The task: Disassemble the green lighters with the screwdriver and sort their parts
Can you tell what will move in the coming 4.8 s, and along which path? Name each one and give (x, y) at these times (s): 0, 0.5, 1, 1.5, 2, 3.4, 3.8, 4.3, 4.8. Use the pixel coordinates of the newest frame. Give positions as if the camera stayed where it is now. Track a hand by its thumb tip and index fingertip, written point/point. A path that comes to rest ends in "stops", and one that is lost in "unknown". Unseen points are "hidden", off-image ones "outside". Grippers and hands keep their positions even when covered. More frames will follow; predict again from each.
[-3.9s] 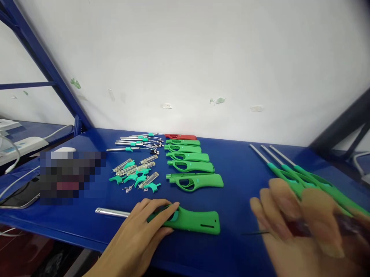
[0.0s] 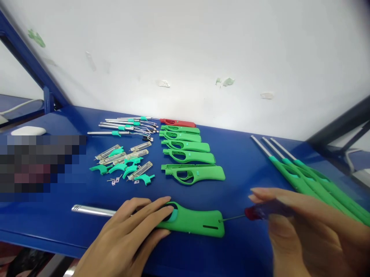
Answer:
red-handled screwdriver: (260, 212) (258, 219) (260, 209) (257, 219) (258, 213) (259, 213) (252, 221) (253, 208) (251, 206)
right hand: (264, 211)/(265, 211) (252, 213)/(256, 205) (254, 205)/(261, 190) (240, 212)/(251, 215) (236, 214)/(254, 203) (240, 209)/(247, 205) (232, 216)/(236, 220) (239, 209)/(258, 191) (236, 211)/(261, 187)

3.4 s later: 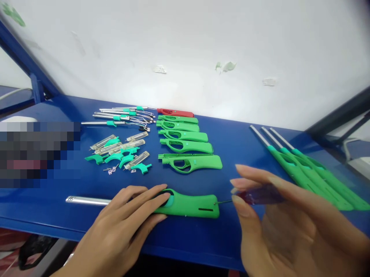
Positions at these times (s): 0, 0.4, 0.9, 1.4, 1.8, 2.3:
red-handled screwdriver: (254, 196) (247, 205) (248, 191) (246, 189) (248, 194) (239, 208)
right hand: (235, 194)/(242, 189) (227, 201)/(231, 203) (235, 194)/(254, 173) (232, 196)/(258, 168) (235, 194)/(238, 177) (216, 200)/(216, 197)

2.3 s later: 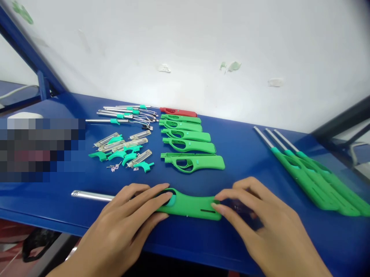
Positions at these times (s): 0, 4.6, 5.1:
red-handled screwdriver: (242, 209) (199, 245) (203, 249)
green utility lighter: (176, 203) (173, 215) (175, 216)
left hand: (163, 211)/(171, 194) (152, 210)/(159, 204) (152, 209)/(164, 195)
right hand: (218, 201)/(218, 198) (175, 231)/(181, 202) (177, 224)/(182, 201)

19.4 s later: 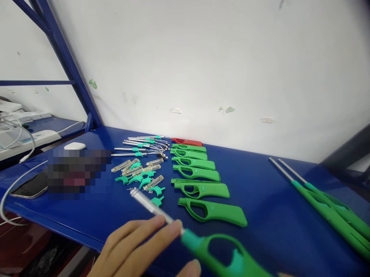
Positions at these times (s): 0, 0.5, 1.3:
green utility lighter: hidden (187, 239) (193, 248)

